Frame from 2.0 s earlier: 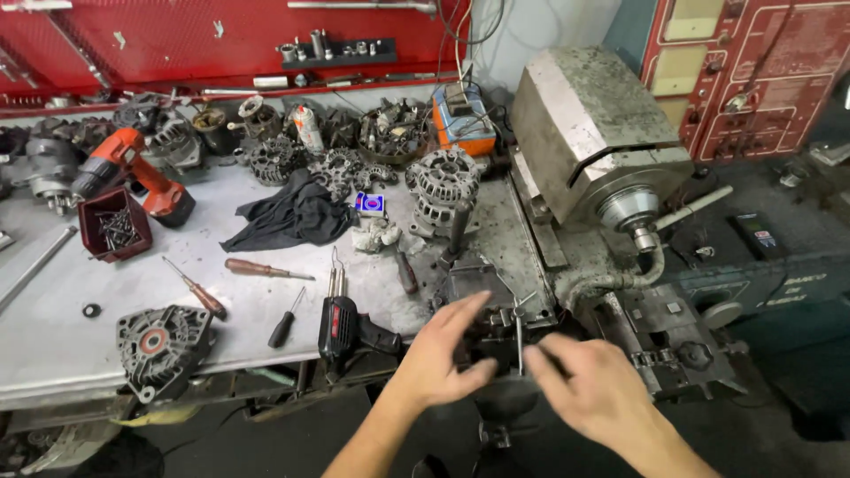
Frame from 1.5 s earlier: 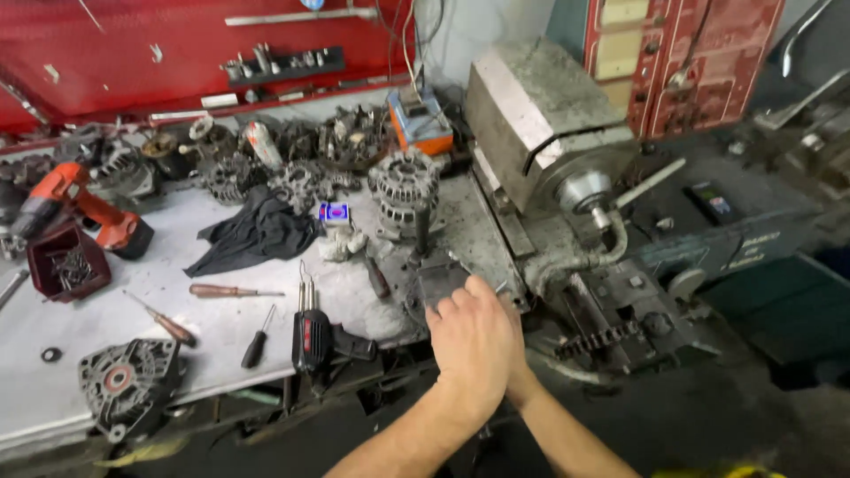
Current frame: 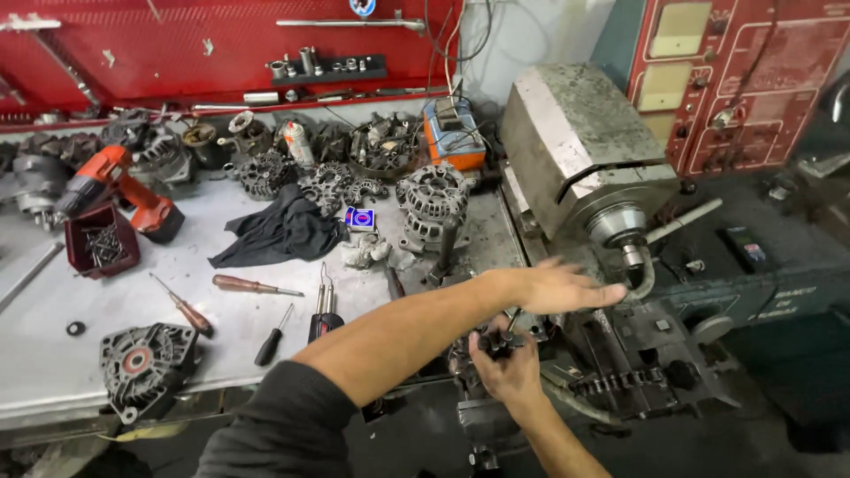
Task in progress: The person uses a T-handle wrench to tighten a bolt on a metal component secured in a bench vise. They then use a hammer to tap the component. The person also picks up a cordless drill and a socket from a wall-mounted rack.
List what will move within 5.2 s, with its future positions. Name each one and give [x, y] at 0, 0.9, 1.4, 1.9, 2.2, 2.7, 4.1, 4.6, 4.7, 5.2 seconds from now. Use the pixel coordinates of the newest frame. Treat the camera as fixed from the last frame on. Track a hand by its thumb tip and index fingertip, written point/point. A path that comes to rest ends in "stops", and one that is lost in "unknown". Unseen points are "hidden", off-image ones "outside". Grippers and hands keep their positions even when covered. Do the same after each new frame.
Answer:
metal bearing puller with sliding bar, fitted on a rotor: [502, 337] [489, 348] [494, 344] [483, 342] [489, 329] [485, 333] [503, 308] [492, 320] [490, 323] [475, 340]
left hand: [621, 302]/[612, 289] [489, 396]/[465, 305] [493, 406]/[495, 332] [489, 396]/[489, 335] [488, 399]/[488, 334] [491, 400]/[487, 340] [496, 368]/[493, 323] [478, 373]/[477, 330] [482, 391]/[481, 339] [481, 404]/[476, 342]
right hand: [473, 339]/[484, 339] [542, 379]/[541, 316] [551, 403]/[501, 340] [441, 319]/[481, 306] [467, 306]/[478, 279] [514, 337]/[478, 303] [533, 311]/[529, 306] [465, 334]/[471, 313] [459, 347]/[460, 325] [436, 307]/[464, 304]

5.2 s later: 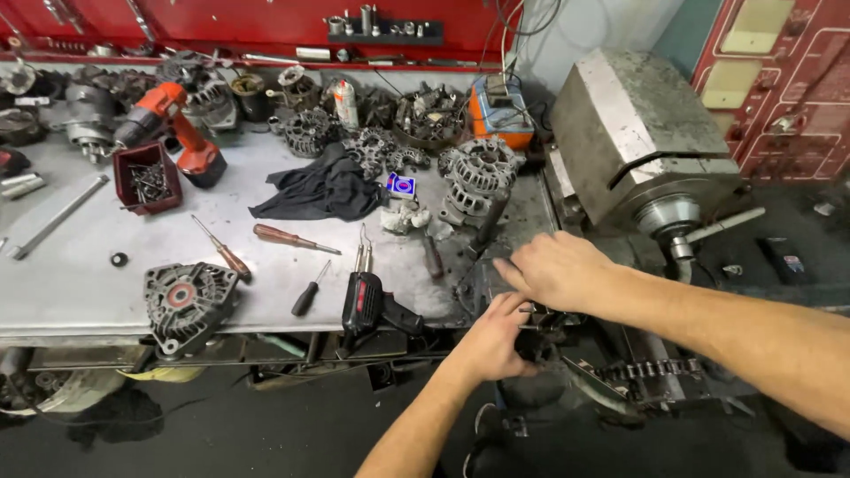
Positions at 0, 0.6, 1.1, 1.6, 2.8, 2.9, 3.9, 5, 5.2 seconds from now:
metal bearing puller with sliding bar, fitted on a rotor: [538, 315] [552, 312] [544, 314] [545, 312] hidden hidden [558, 316] [551, 318] [550, 317]
left hand: [533, 377]/[534, 318] [536, 374]/[536, 315] [538, 371]/[538, 317] [544, 373]/[544, 311] [555, 360]/[549, 303] [556, 363]/[550, 304] [565, 363]/[556, 296] [554, 366]/[538, 315] [556, 367]/[537, 318]
right hand: [505, 278]/[531, 279] [573, 294]/[527, 286] [557, 314]/[601, 309] [565, 318]/[580, 296] [498, 293]/[531, 297] [501, 287]/[536, 302] [592, 307]/[549, 285] [587, 299]/[599, 252] [614, 336]/[576, 313]

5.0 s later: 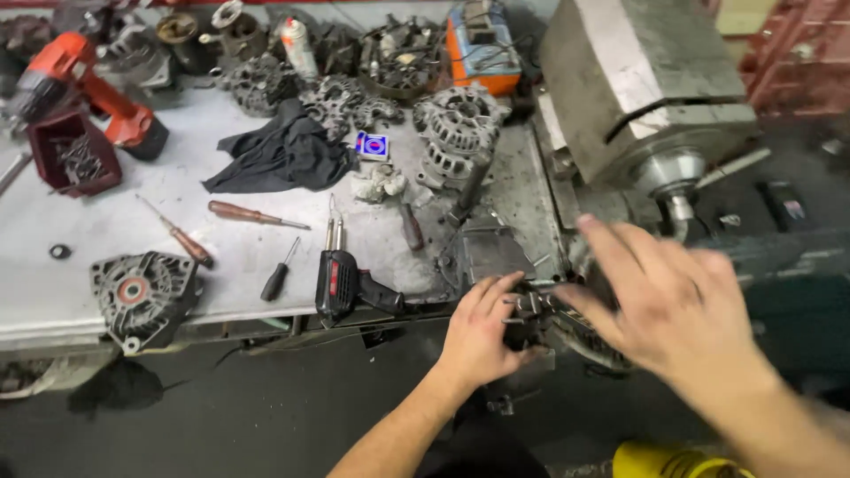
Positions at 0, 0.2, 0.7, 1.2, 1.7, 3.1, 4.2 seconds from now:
metal bearing puller with sliding bar, fitted on a rotor: [531, 304] [529, 309] [537, 315] [524, 295] hidden [546, 302] [549, 304]
left hand: [534, 354]/[517, 302] [536, 356]/[516, 305] [526, 324]/[527, 309] [541, 340]/[519, 294] [528, 340]/[521, 286] [560, 347]/[534, 279] [565, 349]/[541, 285]
right hand: [570, 296]/[586, 241] [599, 339]/[557, 314] [588, 277]/[562, 283] [567, 322]/[572, 308] [491, 288]/[530, 303] [600, 295]/[534, 278] [559, 296]/[613, 311]

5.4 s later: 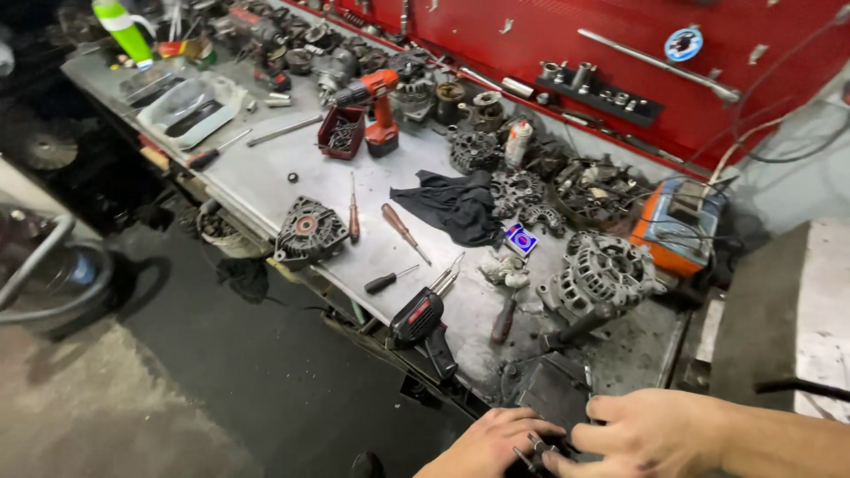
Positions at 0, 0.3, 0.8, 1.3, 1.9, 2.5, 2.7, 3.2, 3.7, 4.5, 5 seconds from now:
metal bearing puller with sliding bar, fitted on a rotor: [539, 451] [545, 449] [551, 428] [544, 432] [545, 438] [547, 443] [549, 451] [555, 439] [552, 440] [556, 435] [557, 435]
T-handle socket wrench: [588, 381] [588, 381] [588, 381] [588, 381] [588, 381] [592, 389] [591, 384] [597, 449] outside outside outside
left hand: [526, 461]/[531, 453] outside/[540, 444] outside/[556, 418] [525, 475]/[546, 431] outside/[558, 445] [502, 455]/[528, 396] [502, 451]/[528, 395] [518, 460]/[535, 412] [510, 463]/[529, 409] outside/[572, 422] outside/[576, 456]
right hand: outside/[556, 456] outside/[573, 463] outside/[557, 442] [491, 439]/[544, 452] [475, 425]/[523, 421] [599, 436]/[605, 414] [595, 432]/[589, 407] [589, 469]/[599, 463] outside outside outside

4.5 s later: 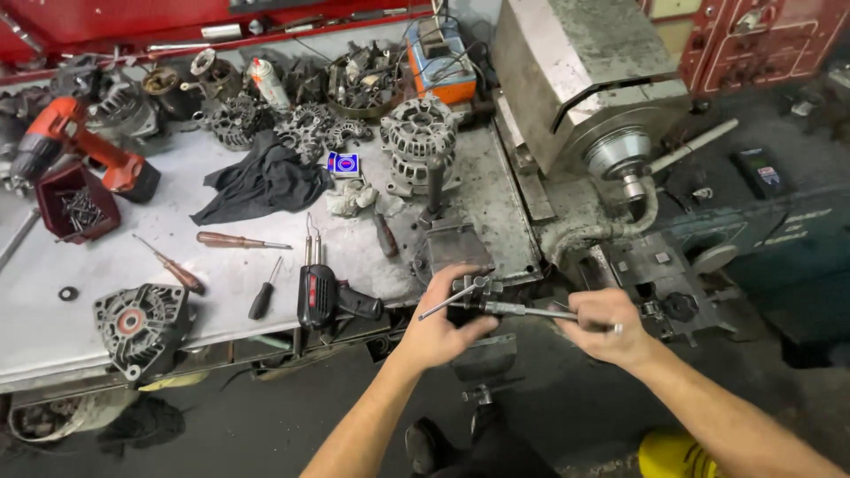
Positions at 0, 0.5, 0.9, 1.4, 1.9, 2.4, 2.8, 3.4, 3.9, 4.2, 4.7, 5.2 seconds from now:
T-handle socket wrench: [549, 313] [552, 320] [551, 316] [556, 314] [557, 309] [562, 298] [556, 307] [566, 300] [575, 294] [558, 286] stops
left hand: [494, 324]/[479, 269] [501, 320]/[498, 289] [497, 317]/[498, 290] [496, 320]/[499, 289] [499, 319]/[499, 288] [499, 315]/[500, 288] [496, 325]/[496, 284] [503, 315]/[499, 287] [479, 307]/[486, 267] [459, 304]/[464, 273] [450, 286]/[450, 274] [452, 292]/[455, 273]
right hand: [563, 317]/[598, 324] [575, 372]/[565, 338] [614, 297]/[573, 298] [608, 318]/[582, 333] [588, 321]/[575, 281] [615, 282]/[581, 288] [609, 312]/[589, 304] [610, 322]/[610, 268] [624, 303]/[603, 296] [607, 287]/[588, 284] [602, 301]/[576, 289] [608, 300]/[581, 282]

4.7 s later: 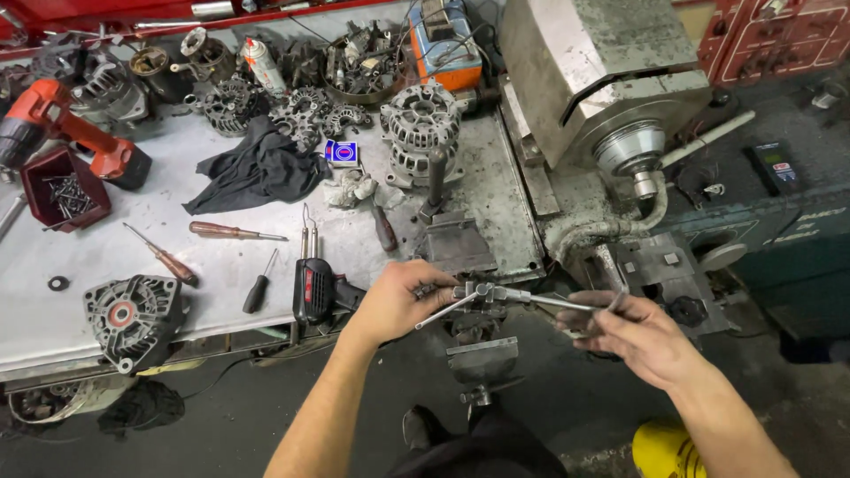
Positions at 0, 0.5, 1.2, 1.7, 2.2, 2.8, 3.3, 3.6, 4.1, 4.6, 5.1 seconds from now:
metal bearing puller with sliding bar, fitted on a rotor: [481, 293] [484, 295] [477, 312] [479, 306] [481, 299] [484, 291] [484, 292] [481, 304] [481, 289] [506, 292] [488, 292]
T-handle socket wrench: [563, 303] [564, 297] [494, 234] [487, 227] stops
left hand: [452, 296]/[452, 283] [454, 303]/[457, 283] [443, 320]/[450, 289] [464, 358]/[474, 288] [497, 362]/[521, 325] [553, 379]/[585, 374] [616, 373]/[643, 368] [533, 426]/[554, 395] [606, 306]/[614, 278] [530, 236]/[524, 225] [469, 250]/[479, 253]
right hand: [609, 313]/[582, 299] [617, 313]/[589, 295] [511, 252]/[507, 240] [503, 304]/[484, 259] [450, 296]/[460, 273] [465, 320]/[450, 283] [453, 285]/[488, 264] [440, 326]/[462, 285] [452, 289]/[490, 269] [467, 300]/[476, 289] [459, 301]/[471, 296]

